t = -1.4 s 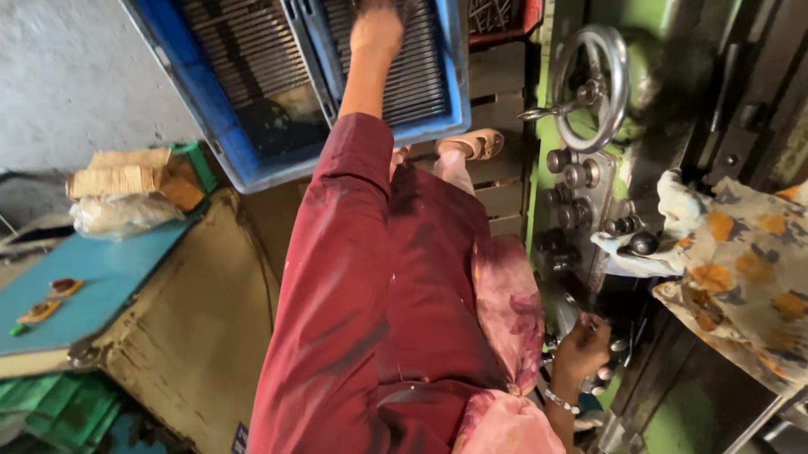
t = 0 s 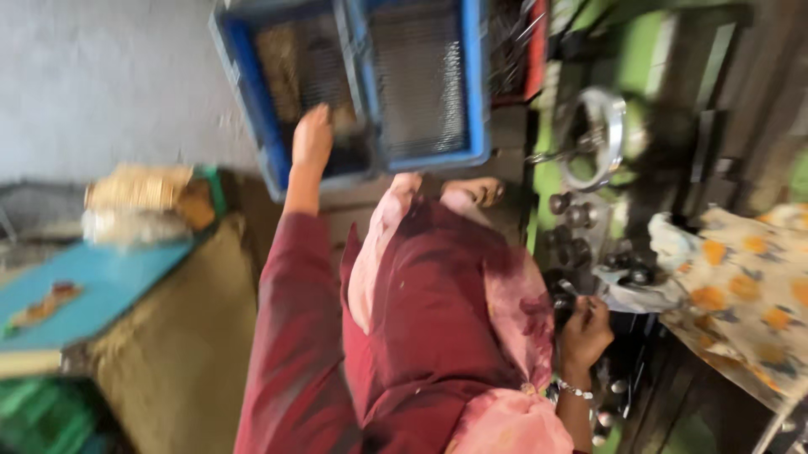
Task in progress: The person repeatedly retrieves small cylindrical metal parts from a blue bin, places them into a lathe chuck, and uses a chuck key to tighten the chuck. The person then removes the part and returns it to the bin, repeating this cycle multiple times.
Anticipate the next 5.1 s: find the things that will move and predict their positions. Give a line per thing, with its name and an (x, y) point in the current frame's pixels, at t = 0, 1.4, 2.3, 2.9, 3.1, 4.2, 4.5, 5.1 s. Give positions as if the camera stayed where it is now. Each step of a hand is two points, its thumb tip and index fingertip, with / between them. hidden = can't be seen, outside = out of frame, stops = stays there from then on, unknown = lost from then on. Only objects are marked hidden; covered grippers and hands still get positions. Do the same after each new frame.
small metal tightening key: (571, 291) hidden hidden (783, 352) (795, 375) outside hidden hidden
round metal drive clamp: hidden hidden (650, 300) (775, 322) (776, 336) outside outside outside
thin steel shaft: hidden hidden (581, 343) (655, 367) (667, 347) outside outside outside
left hand: (324, 118)/(326, 109) (594, 356)/(609, 353) (656, 278)/(640, 289) (794, 309)/(759, 310) outside/(764, 319) outside outside outside
right hand: (581, 294)/(586, 295) (581, 292)/(564, 287) (675, 347)/(685, 341) (769, 360)/(784, 366) (782, 386)/(804, 388) outside outside outside

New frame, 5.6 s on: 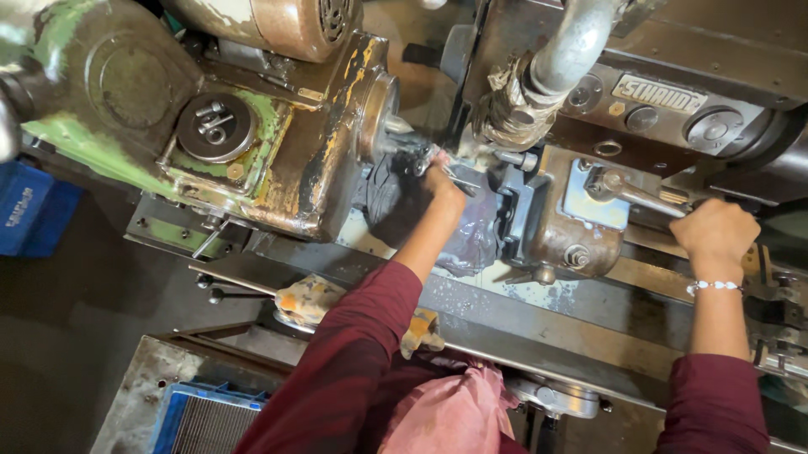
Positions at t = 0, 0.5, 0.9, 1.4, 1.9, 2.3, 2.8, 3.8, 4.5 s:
tailstock lever with black knob: (650, 201) (647, 204) (643, 205) (645, 203) (641, 212) (659, 206) (728, 280) hidden hidden
round metal drive clamp: (427, 156) (420, 161) (420, 152) (417, 134) (418, 134) (424, 133) (459, 181) hidden hidden
round metal drive clamp: (420, 165) (430, 142) (427, 137) (409, 149) (414, 166) (419, 185) (428, 217) outside outside
thin steel shaft: (457, 183) (464, 166) (461, 162) (451, 151) (458, 143) (465, 142) (497, 193) hidden hidden
thin steel shaft: (460, 180) (459, 160) (457, 157) (455, 154) (453, 148) (461, 148) (424, 232) outside outside
left hand: (435, 154)/(439, 153) (438, 149)/(434, 149) (435, 143)/(433, 144) (426, 136)/(425, 135) (424, 136)/(425, 131) (432, 136)/(429, 131) (447, 212)/(442, 210) (329, 447)/(324, 445) outside
right hand: (678, 225)/(703, 226) (681, 228)/(703, 229) (677, 230)/(699, 231) (680, 230)/(701, 232) (664, 244)/(689, 246) (681, 230)/(704, 224) (687, 448)/(700, 451) (370, 437)/(364, 446) (351, 446)/outside

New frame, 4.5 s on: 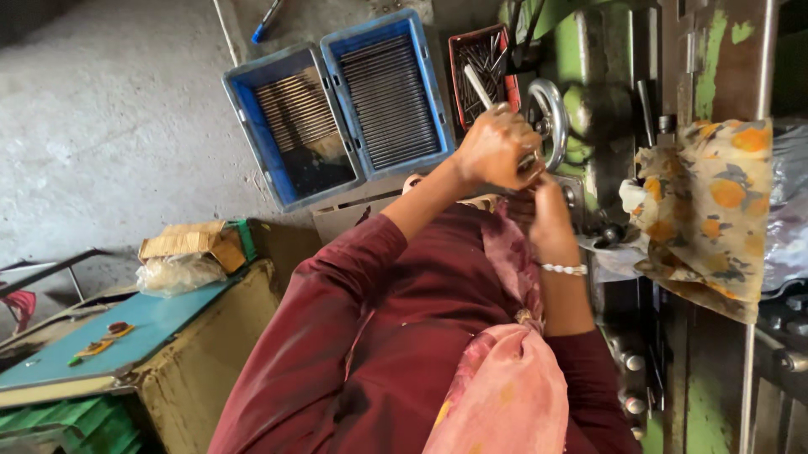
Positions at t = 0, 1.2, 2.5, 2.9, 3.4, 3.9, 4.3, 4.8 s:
small metal tightening key: hidden (549, 253) (525, 209) (560, 127) (580, 178) hidden hidden hidden
round metal drive clamp: (528, 160) hidden (312, 96) (543, 121) (559, 161) (570, 187) (601, 169) (640, 146)
thin steel shaft: hidden hidden hidden hidden (475, 196) (487, 137) (554, 168) (616, 177)
left hand: (537, 163)/(527, 150) (403, 67)/(402, 71) (314, 102)/(316, 101) (538, 121)/(545, 120) (558, 147)/(563, 143) (559, 209)/(580, 178) (531, 301)/(543, 281) (657, 164)/(647, 143)
right hand: (534, 163)/(526, 181) (556, 256)/(563, 261) (533, 212)/(539, 213) (572, 130)/(572, 135) (579, 185)/(590, 181) (578, 203)/(559, 216) (509, 248)/(504, 253) (669, 207)/(646, 223)

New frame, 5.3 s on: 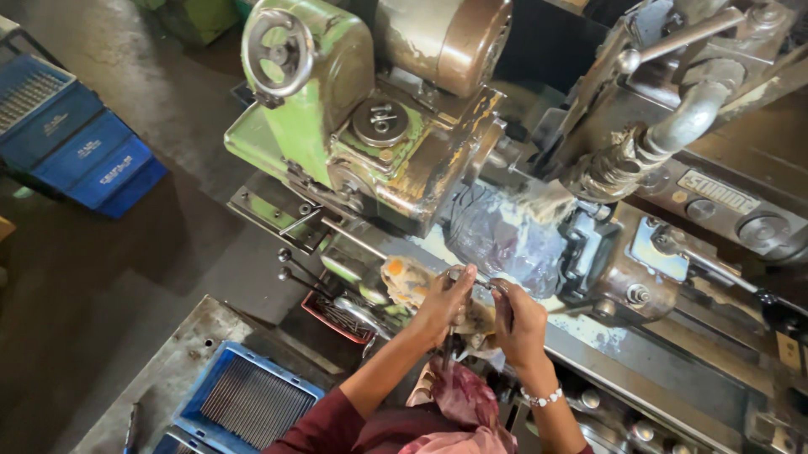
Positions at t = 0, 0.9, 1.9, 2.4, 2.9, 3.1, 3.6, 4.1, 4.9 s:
tailstock lever with black knob: (713, 269) (713, 269) (713, 269) (689, 172) (685, 162) (683, 159) stops
small metal tightening key: (489, 286) (537, 208) hidden hidden hidden hidden hidden hidden hidden
round metal drive clamp: (513, 166) (513, 166) (513, 166) (513, 166) (550, 51) (551, 43) (539, 47) (536, 48) hidden
round metal drive clamp: (456, 274) (534, 102) (610, 39) (574, 42) (552, 44) (554, 38) (539, 43) (539, 44) (550, 30)
thin steel shaft: (539, 180) (539, 180) (539, 180) (548, 94) (542, 110) (542, 99) (530, 97) (530, 98) (539, 90)
thin steel shaft: (451, 334) hidden (552, 99) (590, 72) (578, 68) (579, 54) (566, 57) (562, 56) (574, 44)
left hand: (473, 269)/(467, 286) (535, 197)/(518, 202) (565, 121)/(549, 141) (539, 91)/(538, 91) (526, 90)/(526, 85) (525, 88)/(523, 87) (512, 85)/(512, 86) (510, 81)/(510, 84) (515, 79)/(517, 79)
right hand: (497, 292)/(496, 282) (541, 207)/(547, 204) (642, 139)/(637, 160) (716, 188)/(729, 191) (713, 173)/(728, 178) (711, 173)/(725, 178) (708, 176)/(719, 180) (706, 176)/(720, 180) (700, 181)/(717, 188)

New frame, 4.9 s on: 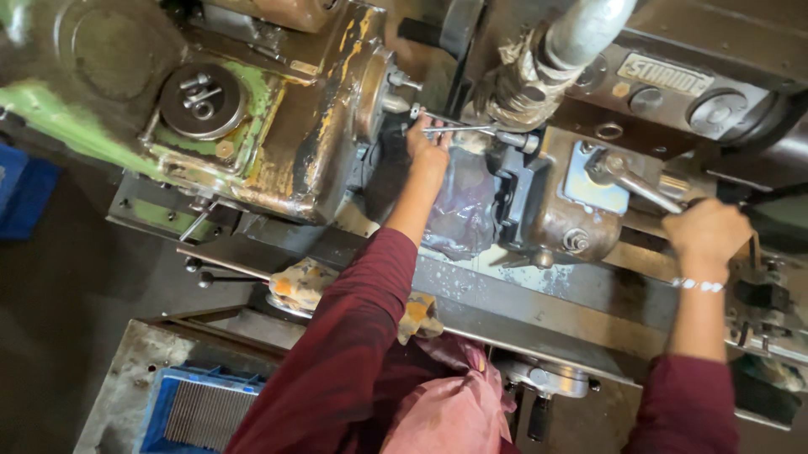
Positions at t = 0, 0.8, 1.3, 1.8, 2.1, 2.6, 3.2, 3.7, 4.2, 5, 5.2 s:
tailstock lever with black knob: (646, 190) (660, 192) (707, 240) (707, 240) (707, 240) hidden hidden hidden hidden hidden hidden
round metal drive clamp: hidden hidden (422, 129) (344, 235) (284, 401) (334, 426) outside (334, 408) hidden hidden hidden
round metal drive clamp: (415, 112) (416, 115) (435, 150) (435, 150) (435, 150) (435, 150) hidden hidden hidden hidden hidden
thin steel shaft: (452, 129) (454, 130) (458, 160) hidden hidden hidden outside outside outside hidden hidden
thin steel shaft: (454, 124) (460, 127) (479, 162) (479, 162) (479, 162) (479, 162) hidden hidden hidden hidden hidden
left hand: (421, 115)/(425, 112) (419, 116)/(423, 112) (426, 128)/(425, 126) (347, 290)/(320, 268) (282, 448)/(272, 452) outside outside outside outside/(318, 453) outside outside
right hand: (678, 220)/(700, 225) (690, 211)/(720, 212) (680, 407)/(674, 405) (564, 383)/(564, 378) (485, 438)/(486, 438) outside outside outside outside outside outside

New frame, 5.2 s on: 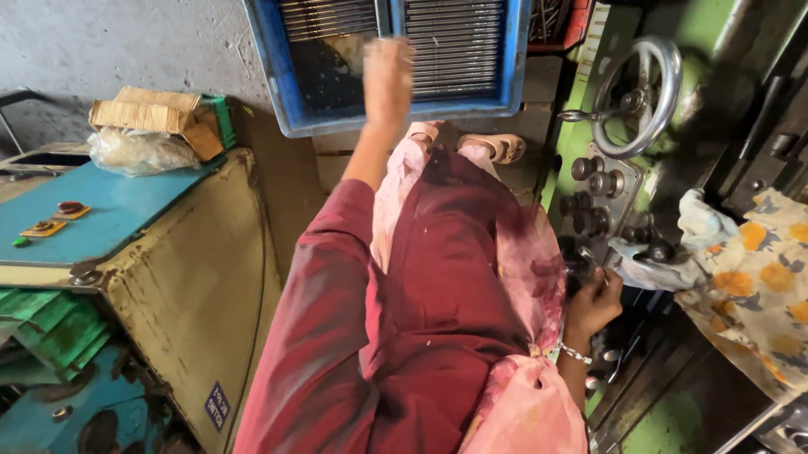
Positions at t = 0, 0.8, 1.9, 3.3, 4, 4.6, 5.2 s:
small metal tightening key: (588, 257) (588, 260) (583, 234) (807, 394) (807, 402) (748, 395) outside
thin steel shaft: hidden hidden (365, 42) hidden (777, 361) outside outside
left hand: (400, 64)/(403, 50) (357, 40)/(356, 43) (372, 31)/(375, 37) outside outside (767, 434)/outside outside
right hand: (600, 269)/(602, 268) (599, 268)/(604, 269) (592, 243)/(596, 246) (806, 407)/outside (786, 414)/outside (772, 398)/(751, 405) outside

